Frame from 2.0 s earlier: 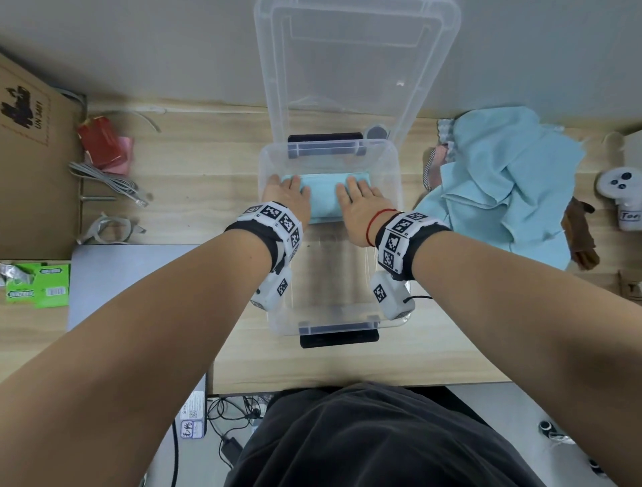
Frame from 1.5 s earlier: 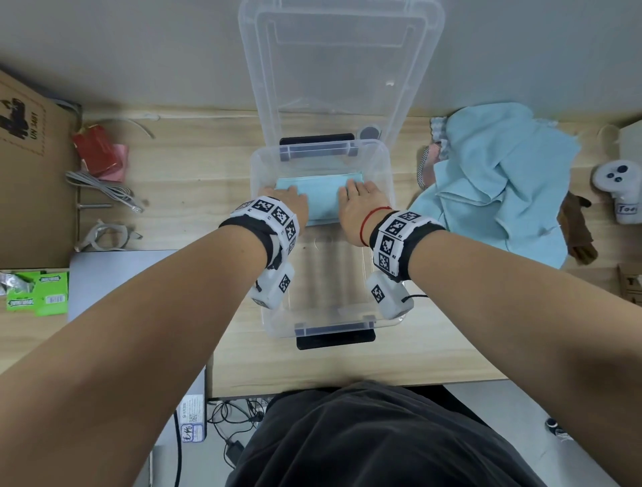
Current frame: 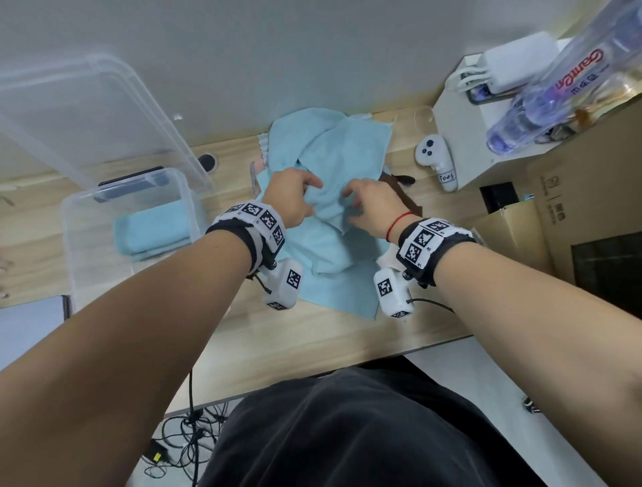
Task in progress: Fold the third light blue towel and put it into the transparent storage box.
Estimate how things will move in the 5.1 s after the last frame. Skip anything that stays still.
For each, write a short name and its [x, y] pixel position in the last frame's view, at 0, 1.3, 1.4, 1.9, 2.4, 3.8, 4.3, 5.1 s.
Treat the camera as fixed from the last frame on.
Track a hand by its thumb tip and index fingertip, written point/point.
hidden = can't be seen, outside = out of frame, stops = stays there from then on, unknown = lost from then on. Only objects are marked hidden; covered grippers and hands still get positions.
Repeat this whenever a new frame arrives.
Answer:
light blue towel: [329, 176] [290, 293] [292, 299] [315, 294] [299, 269] [339, 329] [337, 310] [338, 306]
left hand: [314, 212]/[318, 187] [257, 303]/[237, 275] [234, 302]/[216, 273] [195, 309]/[211, 306] [101, 245]/[108, 288] [262, 316]/[260, 335] [255, 294]/[257, 301] [265, 293]/[249, 284]
right hand: [352, 219]/[347, 198] [301, 240]/[318, 281] [304, 245]/[319, 288] [408, 227]/[406, 228] [461, 168]/[453, 173] [419, 299]/[422, 310] [408, 264]/[413, 274] [416, 263]/[421, 267]

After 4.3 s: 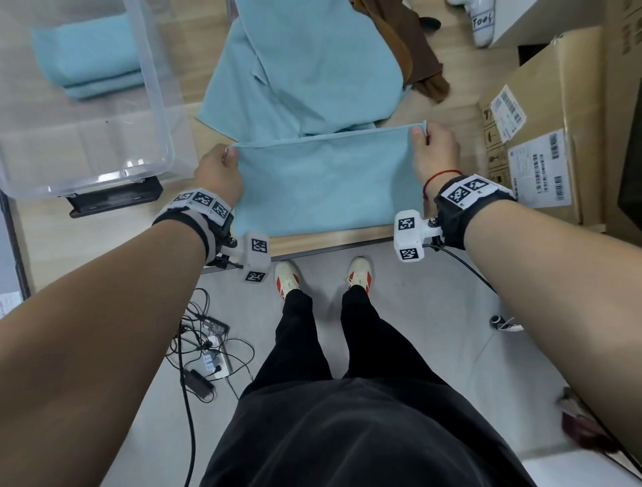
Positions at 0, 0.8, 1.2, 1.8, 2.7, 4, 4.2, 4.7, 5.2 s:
light blue towel: [326, 183] [328, 179] [323, 176] [330, 202] [282, 210] [285, 213] [285, 212] [292, 213] [292, 207]
left hand: [228, 149]/[231, 163] [241, 151]/[222, 138] [331, 215]/[331, 195] [359, 251]/[355, 229] [239, 204]/[257, 229] [263, 244]/[238, 222] [256, 253]/[246, 229] [265, 261]/[278, 238] [280, 255]/[271, 225]
right hand: [418, 128]/[421, 146] [426, 133]/[430, 141] [386, 181]/[400, 176] [397, 191]/[405, 188] [251, 203]/[257, 203] [308, 260]/[308, 232] [325, 270]/[311, 234] [324, 235]/[321, 229] [317, 218]/[324, 221]

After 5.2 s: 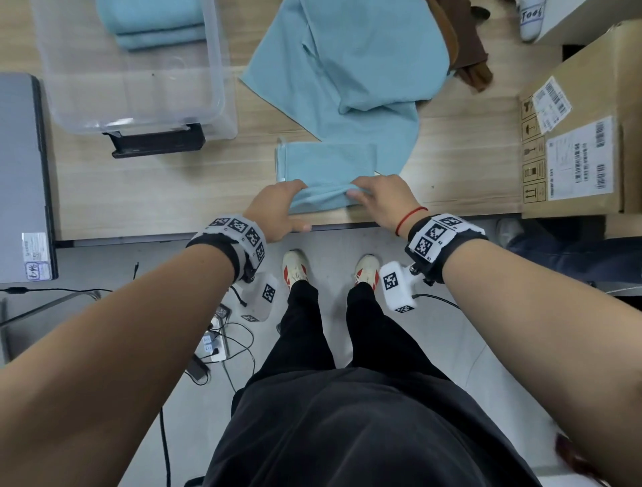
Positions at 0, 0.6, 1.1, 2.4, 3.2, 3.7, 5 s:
light blue towel: [326, 177] [326, 168] [325, 167] [325, 171] [346, 149] [337, 83] outside
left hand: [309, 223]/[302, 194] [300, 164]/[292, 181] [287, 155]/[269, 181] [313, 182]/[297, 150] [333, 154]/[340, 134] [299, 42]/[271, 70] outside
right hand: [350, 190]/[355, 196] [352, 151]/[359, 162] [364, 146]/[374, 158] [337, 182]/[348, 142] [352, 174]/[356, 143] [388, 34]/[393, 58] outside

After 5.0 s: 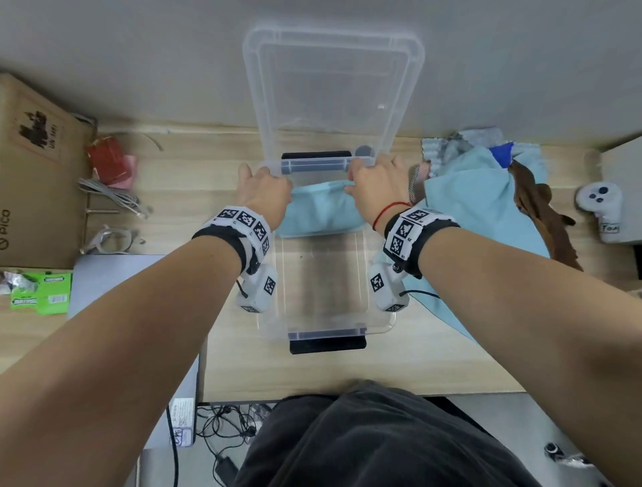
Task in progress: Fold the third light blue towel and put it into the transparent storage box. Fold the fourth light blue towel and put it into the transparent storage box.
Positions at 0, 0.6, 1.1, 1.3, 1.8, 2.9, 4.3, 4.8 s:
light blue towel: [480, 199] [480, 199] [480, 199] [480, 199] [480, 199] [465, 226] [525, 210] [576, 168]
left hand: [276, 197]/[283, 199] [298, 210]/[311, 200] [276, 206]/[287, 203] [309, 179]/[322, 177] [449, 215]/[449, 201] [465, 208]/[437, 176] outside outside
right hand: [348, 182]/[357, 171] [336, 209]/[324, 193] [359, 207]/[358, 205] [406, 179]/[400, 176] [515, 241]/[522, 219] [517, 264]/[516, 237] [582, 189]/[587, 139] outside

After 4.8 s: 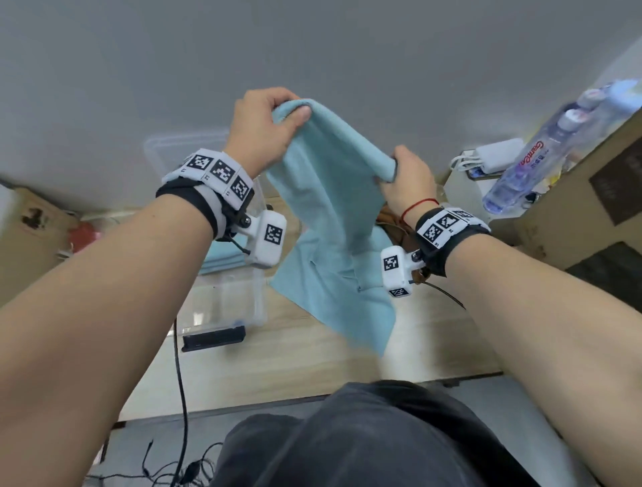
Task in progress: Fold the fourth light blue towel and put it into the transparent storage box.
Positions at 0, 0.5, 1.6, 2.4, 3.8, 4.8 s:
light blue towel: [331, 181] [327, 305] [345, 275] [356, 348] [356, 335] [354, 335]
left hand: [305, 108]/[305, 114] [275, 297]/[268, 291] [265, 226]/[256, 236] [307, 361]/[298, 370] [286, 308]/[285, 310] [379, 367]/[372, 363]
right hand: [377, 177]/[390, 168] [381, 313]/[392, 310] [466, 200]/[471, 216] [431, 350]/[436, 356] [415, 302]/[418, 303] [413, 337]/[417, 342]

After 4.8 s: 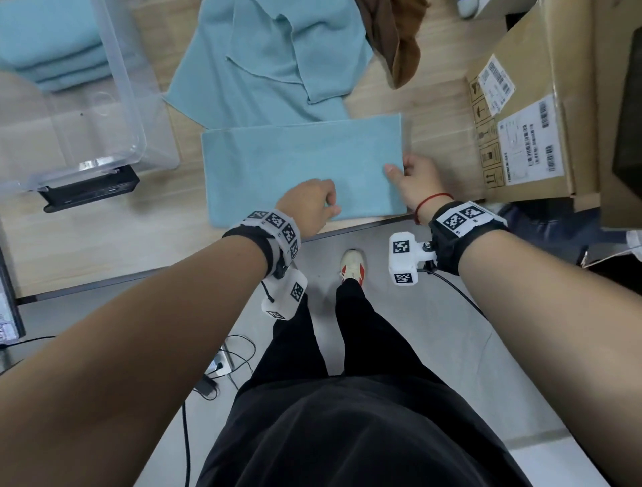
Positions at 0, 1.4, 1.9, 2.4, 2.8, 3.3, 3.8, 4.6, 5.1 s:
light blue towel: [304, 169] [269, 187] [259, 182] [260, 181] [266, 183] [267, 187] [269, 188] [264, 182] [273, 131]
left hand: [338, 206]/[330, 202] [204, 182]/[251, 204] [240, 210]/[248, 211] [228, 200]/[231, 222] [231, 199]/[235, 222] [232, 200]/[225, 222] [241, 208]/[218, 226] [246, 191]/[202, 183] [222, 143]/[188, 135]
right hand: [383, 165]/[388, 172] [232, 183]/[238, 188] [221, 169]/[239, 188] [254, 234]/[269, 197] [298, 225]/[299, 210] [316, 239]/[309, 210] [301, 220]/[300, 209] [281, 159]/[281, 146] [315, 143]/[320, 116]

